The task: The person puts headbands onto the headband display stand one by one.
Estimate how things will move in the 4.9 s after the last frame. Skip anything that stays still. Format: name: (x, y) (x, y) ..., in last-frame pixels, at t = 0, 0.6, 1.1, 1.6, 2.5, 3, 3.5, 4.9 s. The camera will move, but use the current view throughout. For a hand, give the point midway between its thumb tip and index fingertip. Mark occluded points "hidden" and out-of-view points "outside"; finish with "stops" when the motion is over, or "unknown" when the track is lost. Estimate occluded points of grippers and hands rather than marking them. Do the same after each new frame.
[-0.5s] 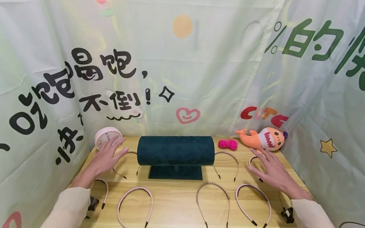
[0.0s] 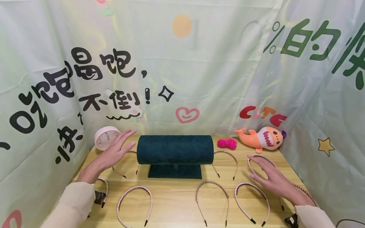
pink wrapped headband: (252, 201) (252, 201) (252, 202) (252, 201) (254, 198) (256, 197) (258, 195) (241, 153)
left hand: (137, 137) (147, 139) stops
right hand: (253, 166) (249, 181) (250, 187) (249, 188) (257, 184) (262, 183) (268, 181) (252, 146)

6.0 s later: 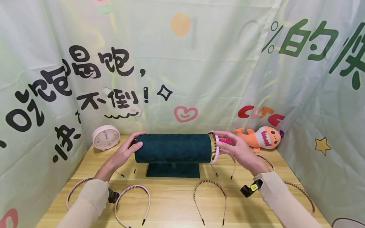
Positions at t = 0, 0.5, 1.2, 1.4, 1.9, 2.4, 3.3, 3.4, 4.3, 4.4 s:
pink wrapped headband: (214, 148) (212, 149) (210, 149) (209, 149) (203, 149) (195, 149) (186, 149) (185, 149) (182, 149) (182, 149)
right hand: (219, 139) (214, 139) (214, 141) (213, 142) (206, 142) (197, 142) (188, 141) (188, 141) (185, 143) (184, 144)

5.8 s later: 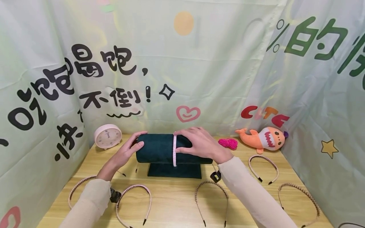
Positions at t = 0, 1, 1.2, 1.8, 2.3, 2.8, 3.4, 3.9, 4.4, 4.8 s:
right hand: (178, 144) (174, 146) (174, 146) (193, 139) (219, 144) (221, 165) (214, 184) (210, 188) (211, 188) (217, 186)

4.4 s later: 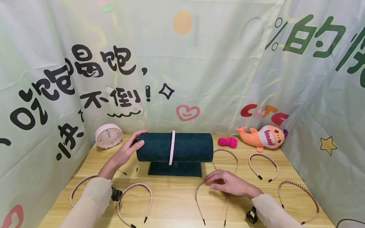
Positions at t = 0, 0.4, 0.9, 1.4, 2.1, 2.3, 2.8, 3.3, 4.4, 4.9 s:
thin pink-and-black spiral headband: (212, 200) (217, 201) (221, 201) (220, 201) (219, 193) (218, 188) (222, 172) (219, 156) (214, 148) (211, 148)
right hand: (211, 186) (217, 184) (225, 184) (230, 185) (233, 178) (232, 176) (230, 165) (226, 148) (215, 137) (215, 139)

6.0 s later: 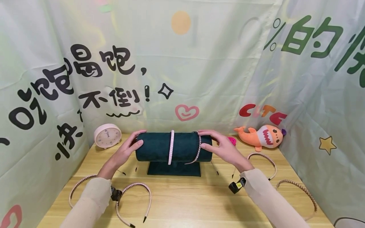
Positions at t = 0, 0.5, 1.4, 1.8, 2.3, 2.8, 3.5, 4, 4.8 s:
thin pink-and-black spiral headband: (198, 148) (191, 148) (183, 148) (181, 148) stops
right hand: (203, 140) (195, 140) (186, 140) (183, 140) (182, 139) (194, 136) (251, 139) (285, 156) (298, 176)

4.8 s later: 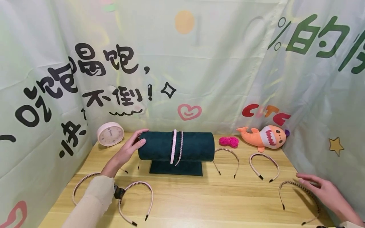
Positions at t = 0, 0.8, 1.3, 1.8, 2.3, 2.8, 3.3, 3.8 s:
thin pink-and-black spiral headband: (299, 201) (298, 201) (293, 201) (284, 201) (277, 201) (272, 200) (268, 196) (260, 183)
right hand: (302, 177) (299, 184) (300, 186) (295, 189) (291, 190) (287, 187) (283, 183) (273, 174)

